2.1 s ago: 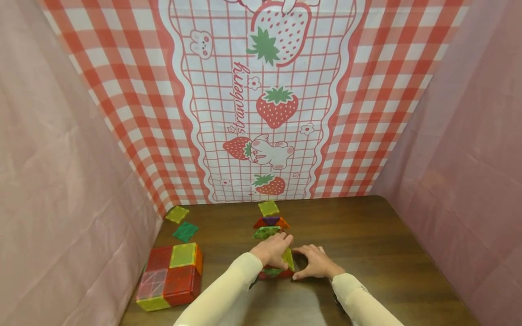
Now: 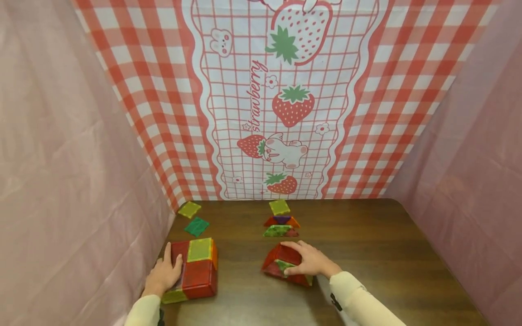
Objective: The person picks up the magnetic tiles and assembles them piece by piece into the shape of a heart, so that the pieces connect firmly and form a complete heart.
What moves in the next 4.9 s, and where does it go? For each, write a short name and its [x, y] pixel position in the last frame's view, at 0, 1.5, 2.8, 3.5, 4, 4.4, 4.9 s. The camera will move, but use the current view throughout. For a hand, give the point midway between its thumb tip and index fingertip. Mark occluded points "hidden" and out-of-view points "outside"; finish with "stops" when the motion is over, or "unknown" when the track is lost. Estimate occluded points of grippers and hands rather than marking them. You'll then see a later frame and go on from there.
large square block of magnetic tiles: [189, 268] [303, 276] [359, 251] stops
red trapezoid block of magnetic tiles: [285, 264] [328, 251] [384, 229] stops
dark green square tile: [197, 226] [197, 226] [197, 226] [197, 226] [198, 225] [198, 225] [219, 239]
green and pink trapezoid tile panel: [281, 231] [281, 231] [281, 231] [281, 231] [279, 232] [279, 233] [283, 241]
left hand: [182, 248] [289, 258] [336, 248] [238, 241] [207, 236] [209, 236] [227, 253]
right hand: [288, 256] [341, 249] [363, 239] [304, 220] [286, 228] [287, 231] [292, 239]

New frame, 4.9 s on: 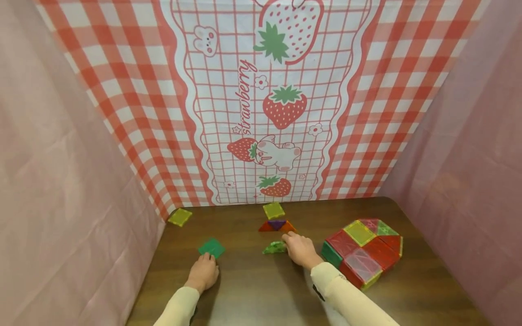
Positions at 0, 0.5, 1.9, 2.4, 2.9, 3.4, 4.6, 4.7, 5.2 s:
dark green square tile: [211, 249] [225, 257] [262, 259] [263, 263] stops
green and pink trapezoid tile panel: [279, 247] [281, 250] [282, 269] [283, 273] stops
red, purple and orange trapezoid tile panel: [277, 225] [277, 225] [277, 225] [277, 225] [277, 225] [274, 225] [283, 244] [283, 246] [280, 253]
left hand: [221, 262] [234, 255] [269, 258] [273, 261] stops
right hand: [288, 244] [290, 249] [290, 267] [290, 271] [283, 263] [282, 224] [294, 241] [293, 242] [288, 250]

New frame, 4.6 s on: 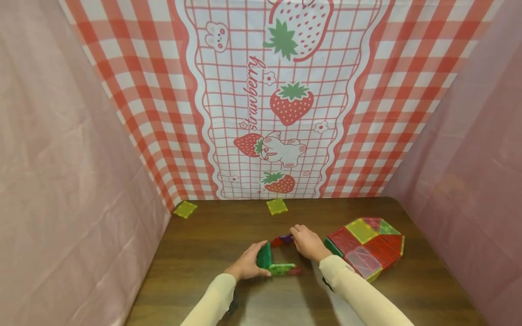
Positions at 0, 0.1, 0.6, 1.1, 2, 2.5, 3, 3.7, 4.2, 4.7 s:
red, purple and orange trapezoid tile panel: [285, 239] [286, 241] [282, 248] stops
left hand: [274, 256] [274, 256] [274, 256] [274, 255] [273, 259] [273, 260] [274, 255] [251, 242] unknown
right hand: [296, 236] [296, 238] [291, 245] [287, 248] [291, 250] [293, 248] [299, 247] stops

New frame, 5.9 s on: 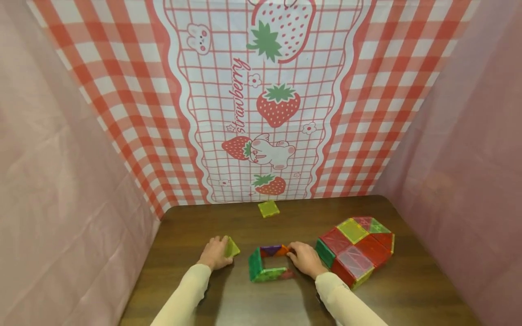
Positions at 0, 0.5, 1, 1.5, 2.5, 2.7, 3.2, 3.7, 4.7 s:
red, purple and orange trapezoid tile panel: [272, 251] [283, 250] [284, 250] [285, 250] [275, 253] stops
yellow square tile: [230, 247] [269, 247] [273, 258] [273, 260] [261, 258] [260, 257] [259, 257] [260, 259] [261, 261]
yellow square tile: [268, 208] [268, 208] [268, 208] [268, 208] [268, 208] [267, 207] [268, 209] [278, 228] [284, 240]
left hand: [237, 246] [276, 245] [281, 256] [280, 258] [270, 262] [270, 262] [269, 262] [270, 262] [264, 260]
right hand: [291, 252] [292, 253] [292, 253] [292, 253] [276, 219] [272, 216] [269, 219] [281, 232] [290, 241]

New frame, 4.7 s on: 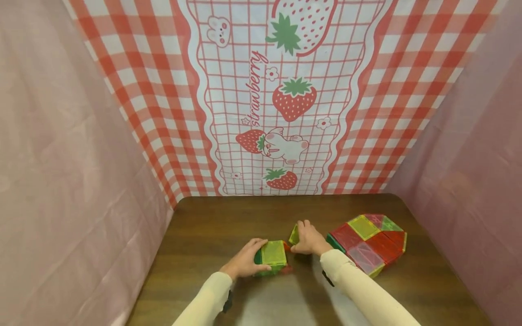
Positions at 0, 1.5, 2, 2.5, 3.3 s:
large square block of magnetic tiles: [365, 244] [365, 244] [362, 249] [341, 250] hidden
red trapezoid block of magnetic tiles: [386, 224] [386, 224] [385, 224] [361, 221] hidden
yellow square tile: [273, 253] [277, 253] [281, 254] [265, 262] hidden
yellow square tile: [294, 235] [293, 255] [294, 257] [278, 265] hidden
left hand: [274, 253] [290, 253] [296, 256] [279, 262] unknown
right hand: [300, 236] [316, 228] [400, 222] [373, 220] unknown

